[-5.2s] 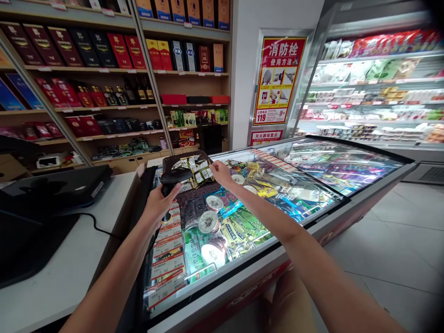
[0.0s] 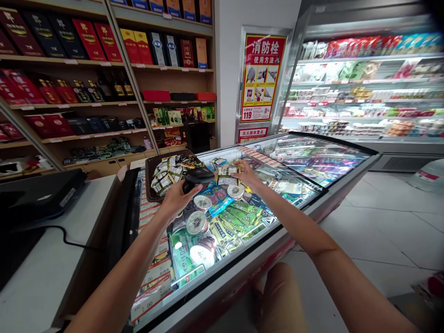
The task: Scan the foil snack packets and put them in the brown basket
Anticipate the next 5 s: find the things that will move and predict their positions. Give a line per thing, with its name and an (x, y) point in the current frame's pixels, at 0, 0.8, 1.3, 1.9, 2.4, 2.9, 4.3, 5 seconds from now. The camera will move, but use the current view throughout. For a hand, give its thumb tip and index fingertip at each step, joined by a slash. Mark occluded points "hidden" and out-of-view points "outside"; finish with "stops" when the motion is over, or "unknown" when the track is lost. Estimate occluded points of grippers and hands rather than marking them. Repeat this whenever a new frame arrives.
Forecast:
black barcode scanner: (197, 178) (153, 185) (170, 180) (178, 177) (184, 180) (198, 184) (219, 184) (166, 182)
black and gold foil snack packet: hidden hidden (217, 162) (217, 162) (229, 167) (253, 170) (244, 175) (221, 176)
left hand: (203, 186)/(197, 189) (161, 193)/(155, 201) (178, 185)/(171, 192) (186, 183)/(180, 190) (192, 188)/(186, 193) (208, 190)/(197, 195) (225, 192)/(216, 193) (176, 190)/(170, 196)

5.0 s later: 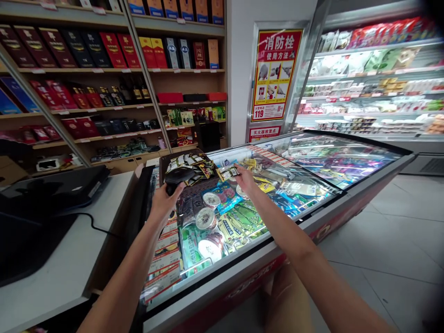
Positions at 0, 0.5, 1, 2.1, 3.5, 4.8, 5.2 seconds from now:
black barcode scanner: (177, 178) (148, 187) hidden (207, 205) stops
black and gold foil snack packet: (228, 173) (182, 162) hidden hidden hidden hidden hidden
left hand: (185, 184)/(180, 191) (158, 191)/(154, 200) unknown
right hand: (235, 169)/(235, 165) (191, 156)/(191, 154) (222, 176)/(226, 173) (231, 179)/(233, 177) (230, 185)/(231, 199) (222, 168)/(225, 190) (216, 149)/(216, 173)

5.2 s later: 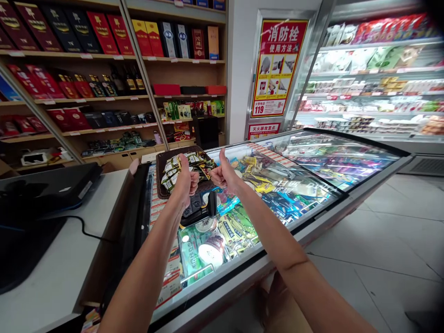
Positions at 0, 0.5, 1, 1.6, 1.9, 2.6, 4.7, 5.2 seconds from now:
black barcode scanner: (209, 207) (209, 207) (209, 207) (209, 207) (209, 206) (176, 163) (180, 164) (183, 164)
black and gold foil snack packet: hidden hidden hidden hidden (205, 172) (199, 172) (247, 160) (246, 160)
left hand: (181, 153)/(189, 180) (175, 144)/(180, 171) (183, 148)/(187, 173) (205, 220)/(199, 207) (205, 227)/(204, 215) (183, 172)/(182, 172) (189, 167)/(184, 173) (193, 168)/(188, 174)
right hand: (221, 150)/(220, 176) (209, 143)/(209, 166) (208, 149)/(211, 171) (210, 155)/(218, 167) (203, 168)/(215, 175) (208, 172)/(210, 169) (232, 156)/(233, 154) (219, 164)/(218, 161)

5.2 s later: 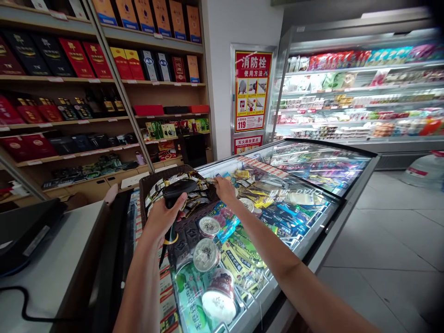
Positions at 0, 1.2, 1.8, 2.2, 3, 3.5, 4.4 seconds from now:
black barcode scanner: (178, 191) (189, 192) (137, 201) (147, 197) (180, 195) (215, 196) (141, 200)
black and gold foil snack packet: (210, 184) (251, 180) (245, 185) (245, 185) hidden hidden hidden
black and gold foil snack packet: hidden hidden (188, 196) (185, 202) (223, 198) (239, 188) (248, 190)
left hand: (190, 195)/(184, 202) (199, 196)/(193, 202) (153, 200)/(146, 210) (158, 201)/(151, 207) (193, 200)/(184, 208) (221, 207)/(212, 211) (156, 199)/(149, 209)
right hand: (216, 183)/(214, 181) (250, 177)/(251, 175) (203, 187)/(203, 187) (194, 197)/(186, 197) (217, 187)/(219, 183) (235, 176)/(234, 176) (213, 187)/(216, 188)

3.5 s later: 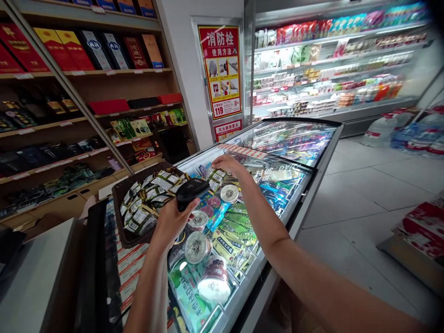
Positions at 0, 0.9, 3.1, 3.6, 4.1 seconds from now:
black barcode scanner: (191, 192) (103, 215) (149, 198) (131, 206) (109, 215)
black and gold foil snack packet: (218, 179) (228, 179) hidden hidden hidden
black and gold foil snack packet: hidden (182, 192) hidden (221, 181) (221, 181)
black and gold foil snack packet: hidden hidden hidden (150, 215) (161, 196)
left hand: (198, 202)/(191, 208) (121, 210)/(117, 222) (160, 204)/(155, 212) unknown
right hand: (212, 167)/(212, 168) (192, 182)/(196, 183) unknown

